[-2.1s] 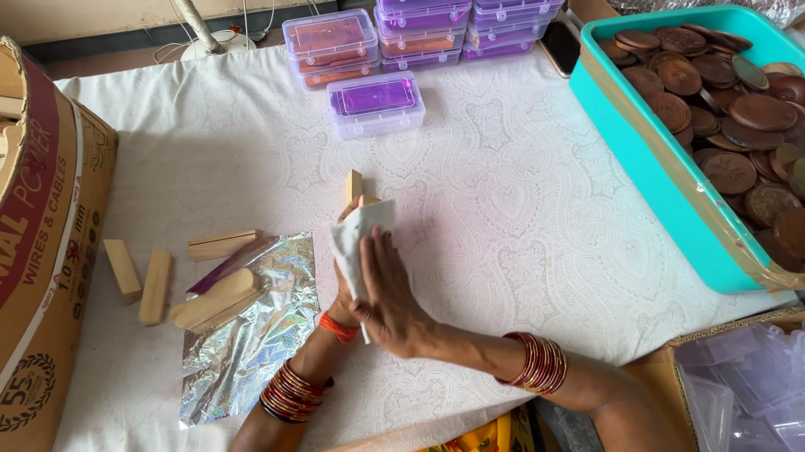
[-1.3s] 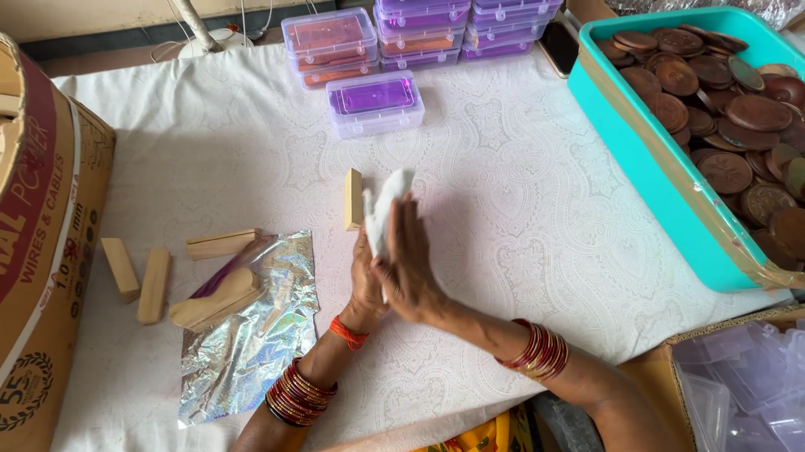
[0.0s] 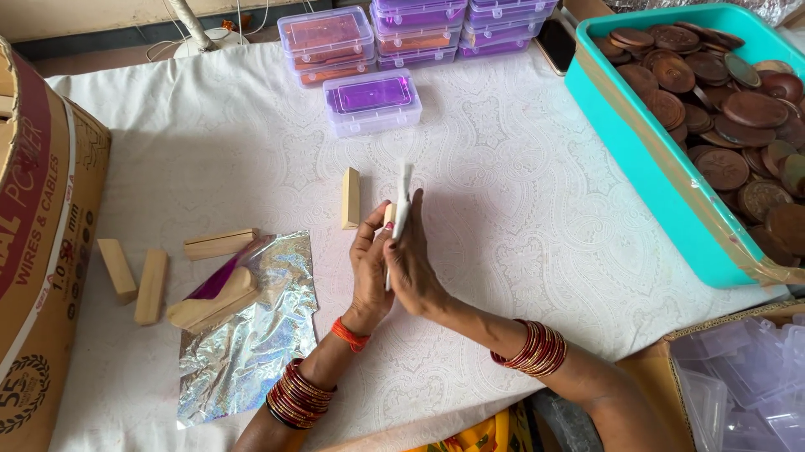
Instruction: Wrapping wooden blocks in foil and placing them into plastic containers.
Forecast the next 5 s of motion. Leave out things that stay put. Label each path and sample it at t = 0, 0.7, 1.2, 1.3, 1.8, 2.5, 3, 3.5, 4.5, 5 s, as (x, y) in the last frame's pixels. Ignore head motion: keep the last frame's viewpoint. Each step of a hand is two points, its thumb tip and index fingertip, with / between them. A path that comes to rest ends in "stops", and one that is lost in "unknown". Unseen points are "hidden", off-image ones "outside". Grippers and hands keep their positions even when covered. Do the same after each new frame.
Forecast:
white cloth: (401, 207) (362, 231) (356, 226) (373, 206) (395, 195) (362, 234) (358, 234) (359, 235) (353, 230) (356, 229)
light wooden block: (389, 229) (360, 214) (354, 209) (360, 217) (390, 260) (372, 231) (360, 210) (362, 211) hidden hidden
left hand: (385, 226)/(385, 206) (359, 223)/(362, 201) (347, 222)/(354, 200) (359, 226)/(363, 203) (374, 230)/(381, 211) (358, 229)/(360, 208) (373, 233)/(373, 219) (355, 231)/(360, 214) (376, 233)/(386, 216) (352, 237)/(367, 217)
right hand: (390, 257)/(407, 201) (378, 282)/(389, 222) (372, 281)/(378, 222) (382, 262)/(388, 206) (399, 249)/(407, 194) (382, 284)/(391, 222) (367, 296)/(379, 231) (367, 297)/(380, 235) (363, 296)/(375, 230) (368, 291)/(376, 230)

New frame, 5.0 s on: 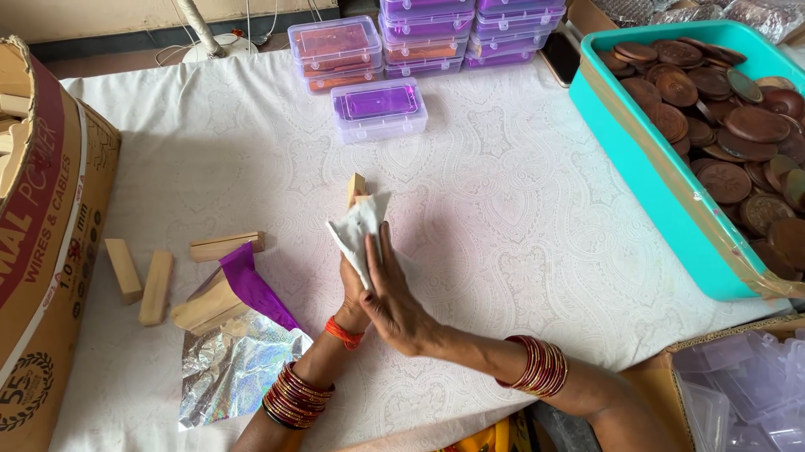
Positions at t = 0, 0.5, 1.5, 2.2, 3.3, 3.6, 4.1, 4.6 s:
white cloth: (357, 230) (360, 227) (363, 224) (405, 192) (396, 204) (373, 215) (379, 209) (389, 207)
left hand: (353, 238)/(369, 218) (358, 241)/(372, 221) (343, 239)/(363, 217) (368, 240)/(388, 208) (359, 237)/(375, 210) (341, 234)/(360, 205) (353, 236)/(372, 211) (359, 238)/(377, 207)
right hand: (369, 291)/(378, 231) (368, 291)/(376, 230) (369, 292)/(377, 231) (400, 247)/(416, 197) (400, 251)/(414, 194) (382, 277)/(389, 218) (388, 270)/(397, 213) (392, 263)/(402, 210)

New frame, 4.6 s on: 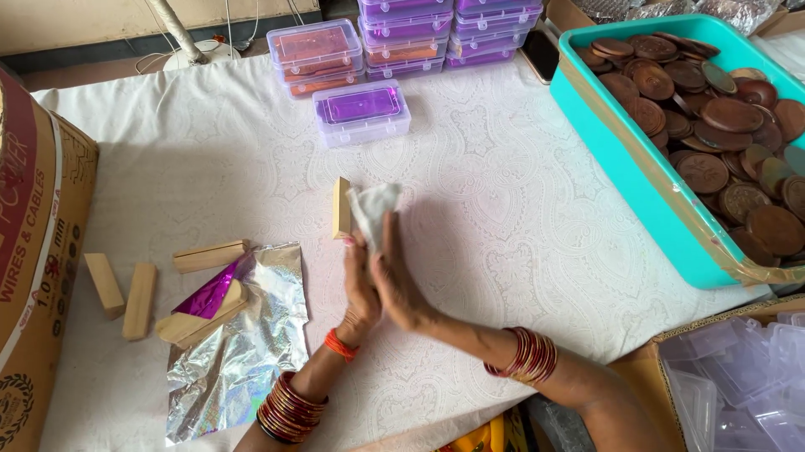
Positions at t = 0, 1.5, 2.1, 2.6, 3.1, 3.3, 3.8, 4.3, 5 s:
white cloth: (372, 212) (362, 230) (374, 215) (375, 215) (394, 222) (407, 209) (400, 213) (408, 216) (369, 233)
left hand: (345, 244)/(362, 212) (332, 247)/(347, 218) (342, 249)/(358, 218) (340, 247)/(363, 219) (361, 254)/(374, 222) (378, 261)/(392, 221) (361, 258)/(380, 226) (372, 256)/(386, 222) (347, 252)/(364, 218)
right hand: (377, 268)/(386, 215) (365, 285)/(365, 230) (373, 268)/(374, 215) (374, 266)/(375, 214) (394, 258)/(398, 210) (413, 247)/(414, 203) (397, 254)/(403, 213) (408, 250)/(412, 214) (376, 293)/(380, 241)

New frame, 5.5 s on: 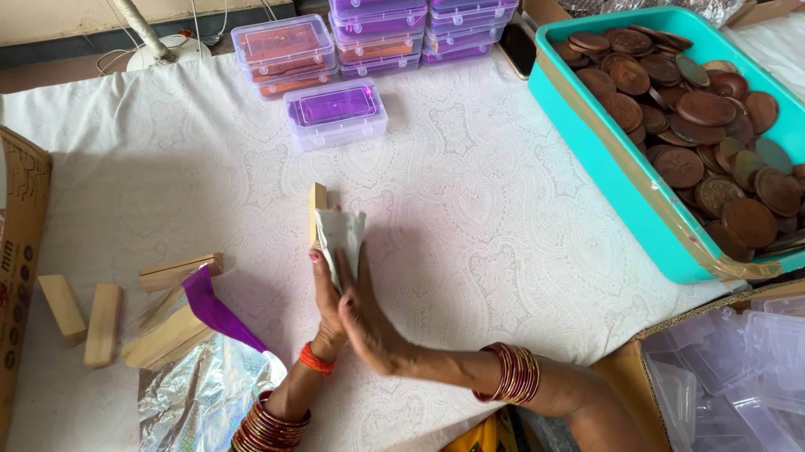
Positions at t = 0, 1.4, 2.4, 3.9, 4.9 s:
white cloth: (340, 240) (331, 240) (346, 230) (362, 205) (356, 202)
left hand: (328, 271)/(334, 236) (307, 260)/(327, 219) (309, 261)/(339, 228) (312, 262)/(348, 229) (297, 255)/(349, 228)
right hand: (347, 301)/(356, 244) (341, 298)/(349, 240) (350, 284)/(362, 228) (353, 265)/(365, 217) (358, 254)/(369, 210)

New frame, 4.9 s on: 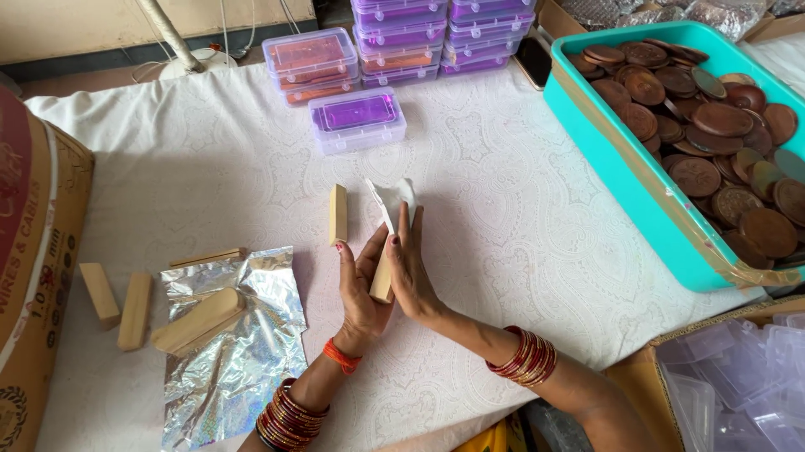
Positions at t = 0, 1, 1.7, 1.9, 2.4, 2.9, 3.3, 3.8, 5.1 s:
white cloth: (392, 202) (372, 241) (404, 214) (360, 256) (364, 256) (353, 257) (390, 228) (377, 230) (340, 253)
left hand: (334, 248)/(382, 228) (358, 248)/(384, 235) (387, 256)/(390, 223) (364, 251)/(375, 226) (366, 250)/(371, 224) (363, 247)/(370, 225) (388, 250)/(397, 230) (372, 256)/(388, 241) (334, 299)/(336, 242)
right hand: (392, 250)/(403, 211) (386, 258)/(396, 215) (400, 245)/(421, 202) (370, 283)/(385, 234) (370, 279)/(381, 232) (365, 281)/(380, 231) (400, 244)/(419, 206) (386, 262)/(404, 210) (348, 313)/(346, 241)

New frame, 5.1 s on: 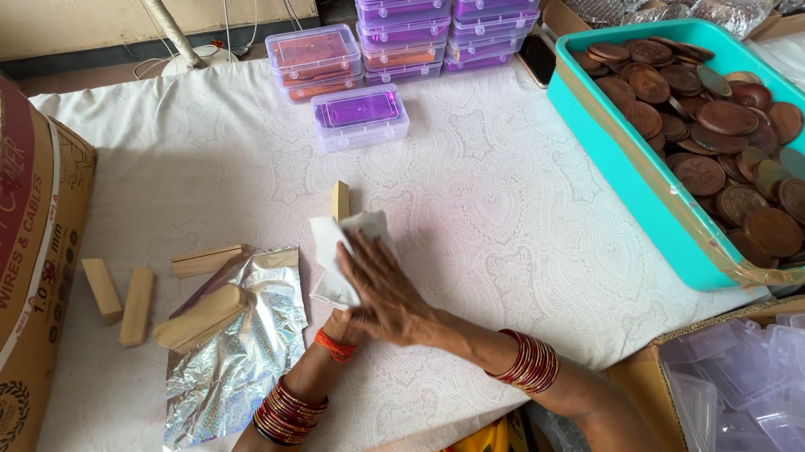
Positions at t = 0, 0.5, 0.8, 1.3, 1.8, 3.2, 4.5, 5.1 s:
white cloth: (340, 254) (333, 268) (387, 210) (429, 192) (512, 149) (402, 219) (371, 222) (378, 221)
light wooden block: hidden (360, 224) (390, 277) (424, 232) (471, 202) stops
light wooden block: (341, 205) (341, 205) (341, 205) (341, 205) (339, 211) (353, 236) (370, 260) (364, 258)
left hand: (334, 300)/(335, 242) (351, 267)/(365, 218) (382, 245)/(391, 228) (380, 243)/(388, 235) (347, 233)/(318, 205) (359, 244)/(367, 215) (341, 237)/(379, 227) (322, 231)/(376, 231)
right hand: (349, 315)/(345, 241) (348, 319)/(348, 247) (383, 242)/(406, 191) (436, 195)/(447, 169) (497, 166)/(532, 139) (406, 218)/(400, 203) (364, 271)/(362, 216) (376, 251)/(375, 227)

